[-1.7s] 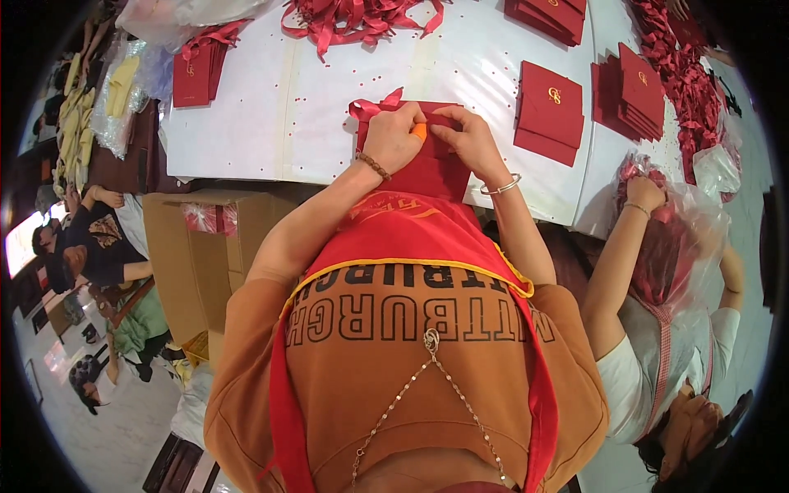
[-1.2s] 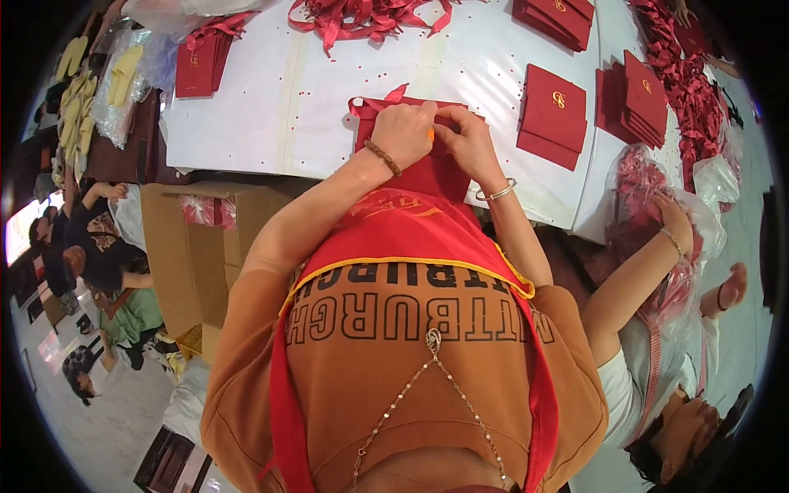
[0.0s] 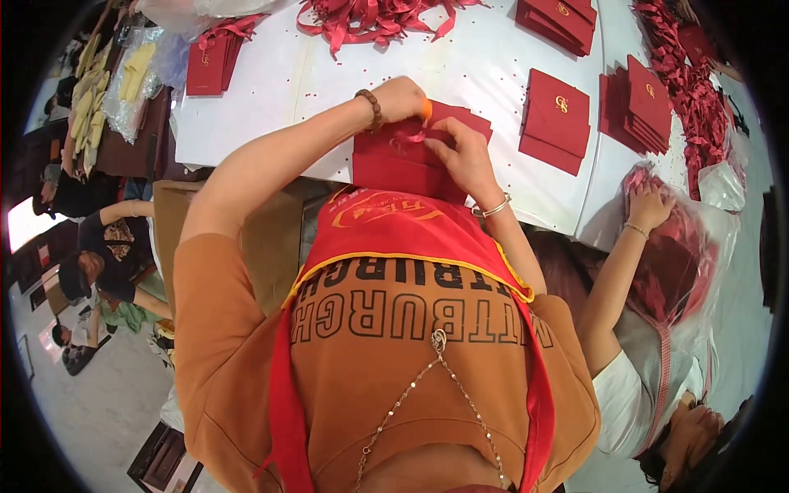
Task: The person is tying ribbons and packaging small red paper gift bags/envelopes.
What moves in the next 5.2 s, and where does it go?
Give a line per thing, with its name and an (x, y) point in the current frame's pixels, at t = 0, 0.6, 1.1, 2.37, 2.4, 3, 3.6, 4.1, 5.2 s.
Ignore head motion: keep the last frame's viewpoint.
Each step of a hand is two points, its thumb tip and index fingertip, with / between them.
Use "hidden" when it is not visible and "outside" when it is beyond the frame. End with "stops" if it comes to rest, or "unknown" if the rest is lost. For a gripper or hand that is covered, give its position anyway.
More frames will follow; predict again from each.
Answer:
red satin ribbon: (407, 138) (394, 114) (370, 151) (419, 95) (418, 93) (409, 95) (399, 98) (399, 105) (398, 106)
red satin ribbon: hidden hidden hidden hidden hidden (362, 32) (335, 78) (332, 97) (328, 106)
left hand: (424, 112)/(421, 117) (386, 152)/(392, 137) (416, 105)/(416, 114) (375, 71)/(372, 67) (375, 63)/(372, 57) (367, 60)/(368, 53) (348, 132)/(350, 122) (367, 129)/(374, 113) (386, 122)/(385, 116)
right hand: (429, 143)/(433, 130) (429, 143)/(434, 130) (420, 142)/(422, 129) (421, 134)/(426, 110) (419, 135)/(425, 110) (417, 136)/(420, 111) (411, 136)/(418, 109) (411, 125)/(419, 115) (400, 127)/(404, 123)

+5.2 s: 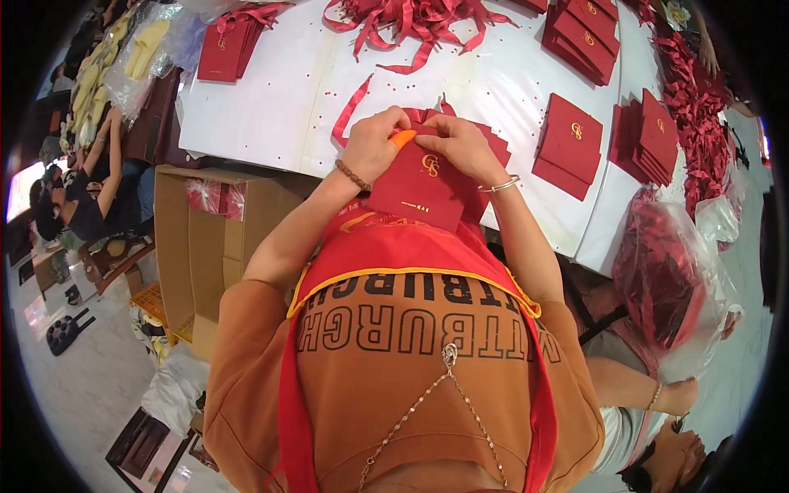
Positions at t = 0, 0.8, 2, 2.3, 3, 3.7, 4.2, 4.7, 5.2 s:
red satin ribbon: (349, 108) (352, 120) (353, 125) (354, 124) (363, 120) (373, 147) (373, 146) (385, 142) (394, 142)
left hand: (406, 131)/(406, 125) (403, 148)/(403, 142) (406, 137)/(410, 129) (410, 137)/(413, 130) (421, 145)/(425, 134) (420, 123)/(408, 121) (421, 128)/(418, 130) (385, 90)/(369, 89) (405, 82)/(410, 77)
right hand: (420, 138)/(422, 133) (424, 143)/(427, 127) (426, 146)/(427, 127) (427, 145)/(426, 127) (429, 145)/(426, 132) (429, 149)/(434, 138) stops

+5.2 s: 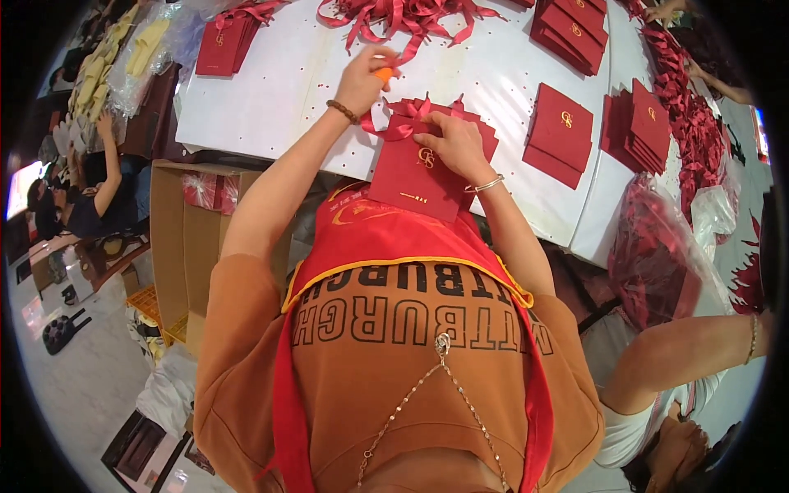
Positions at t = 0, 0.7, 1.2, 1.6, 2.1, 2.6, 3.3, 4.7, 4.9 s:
red paper gift bag with gold logo: (420, 166) (413, 167) (411, 169) (414, 168) (410, 166) (410, 168) (391, 163) (401, 163) (399, 163)
red satin ribbon: (382, 132) (394, 129) (384, 110) (386, 110) (384, 109) (386, 108) (385, 107) (395, 142) (385, 144)
left hand: (392, 73)/(398, 68) (408, 99)/(426, 89) (424, 135)/(424, 129) (429, 138)/(433, 131) (424, 137)/(425, 134) (424, 141)/(428, 138) (420, 137)/(430, 127) (414, 119)/(406, 117) (415, 125)/(407, 130)
right hand: (416, 135)/(422, 125) (445, 149)/(455, 138) (442, 149)/(450, 135) (443, 146)/(448, 134) (444, 145)/(441, 131) (442, 143)/(439, 126) (438, 146)/(439, 128) (435, 142)/(432, 128) (431, 143)/(429, 129)

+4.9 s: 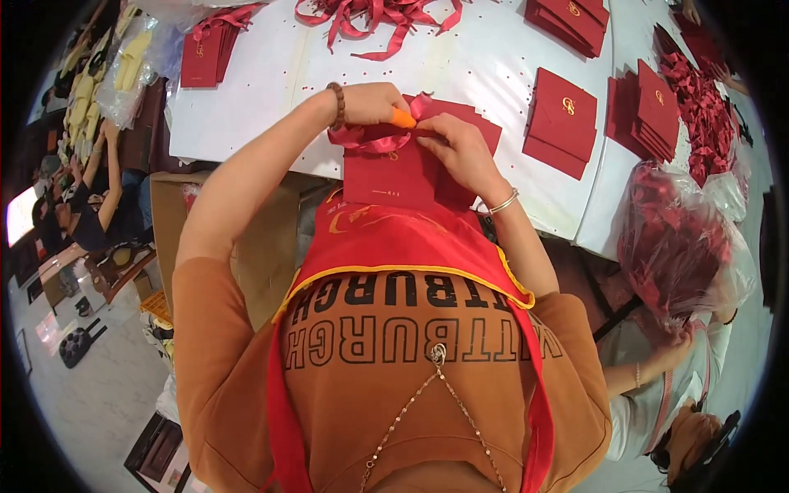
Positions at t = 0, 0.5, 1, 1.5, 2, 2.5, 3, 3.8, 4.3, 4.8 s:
red paper gift bag with gold logo: (392, 164) (387, 162) (397, 162) (385, 165) (386, 164) (381, 169) (374, 164) (382, 146) (371, 154) (353, 146)
red satin ribbon: hidden hidden hidden hidden hidden hidden (372, 66) (370, 80) (360, 93) (320, 72)
red satin ribbon: (376, 144) (386, 135) (400, 139) (386, 139) (378, 136) (377, 146) (379, 124) (383, 99) (365, 116) (352, 107)
left hand: (406, 123)/(399, 128) (412, 94)/(409, 100) (385, 155)/(392, 140) (379, 107)/(381, 89) (364, 87)/(380, 81) (400, 106)/(398, 113) (371, 37)/(379, 49) (359, 102)/(348, 80) (362, 64)/(368, 67) (372, 77)/(384, 85)
right hand: (424, 141)/(421, 126) (423, 143)/(420, 129) (433, 141)/(433, 128) (427, 146)/(425, 131) (426, 147)/(421, 133) (419, 148)/(415, 132) (403, 157)/(402, 115) (409, 102)/(412, 94) (387, 117)/(391, 106) (369, 109)/(374, 98)

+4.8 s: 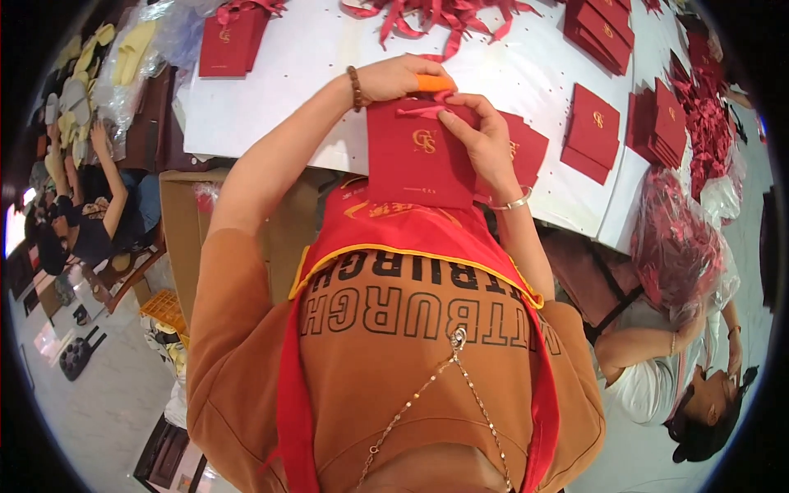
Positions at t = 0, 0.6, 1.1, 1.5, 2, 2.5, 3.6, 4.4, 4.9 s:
red paper gift bag with gold logo: (422, 150) (324, 123) (183, 121) (195, 47) (237, 35) (230, 46) (254, 33) (225, 70) (225, 45)
red satin ribbon: (384, 70) (333, 42) hidden hidden hidden hidden hidden hidden hidden
red satin ribbon: (422, 111) (355, 83) (249, 35) (201, 21) (258, 15) (267, 26) hidden hidden hidden
stack of red gift bags with ribbon handles: (232, 42) (232, 42) (232, 42) (234, 53) (254, 43) (247, 54) (270, 36) (235, 73) (233, 48)
left hand: (444, 83)/(451, 92) (320, 28)/(323, 32) (185, 134)/(187, 120) (189, 62)/(186, 51) (240, 51)/(227, 44) (240, 61)/(232, 47) (267, 58)/(258, 41) (233, 81)/(238, 77) (235, 50)/(231, 49)
right hand: (444, 116)/(445, 105) (380, 85)/(386, 79) (249, 79)/(246, 74) (253, 24)/(250, 22) (262, 4)/(267, 6) (282, 6)/(290, 11) (280, 54)/(294, 21) (240, 84)/(226, 76) (252, 55)/(240, 30)

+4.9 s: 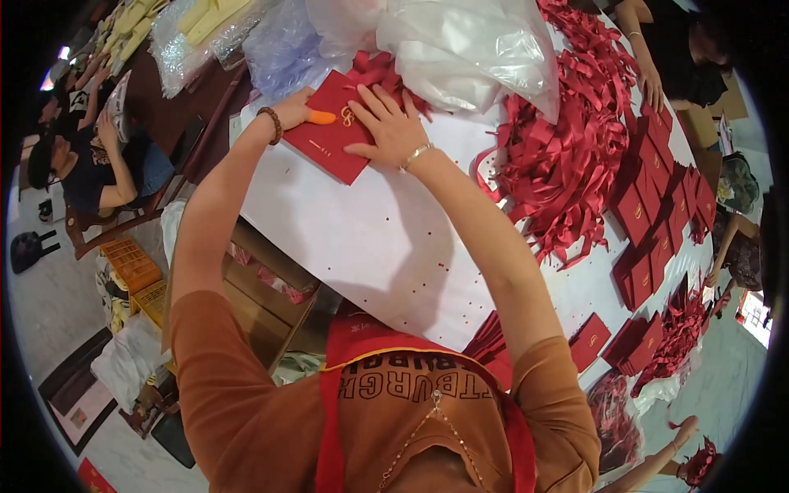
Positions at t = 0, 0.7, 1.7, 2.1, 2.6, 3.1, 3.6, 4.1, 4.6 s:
red paper gift bag with gold logo: hidden hidden (490, 325) (493, 324) (485, 310) (492, 323) (498, 341) (491, 336) (489, 334)
red satin ribbon: hidden hidden hidden hidden hidden hidden (534, 255) (484, 233) (477, 238)
left hand: (333, 117)/(325, 101) (355, 100)/(350, 77) (491, 303)/(486, 271) (494, 300)/(496, 276) (481, 276)/(481, 259) (494, 285)/(504, 272) (522, 263)/(519, 252) (445, 252)/(445, 250) (483, 235)/(480, 223)
right hand: (352, 146)/(353, 102) (363, 161)/(366, 113) (528, 329)/(536, 316) (525, 327)/(533, 311) (523, 348)/(534, 331) (545, 349)/(554, 334) (499, 335)/(516, 322) (487, 321)/(501, 312) (491, 314)/(503, 304)

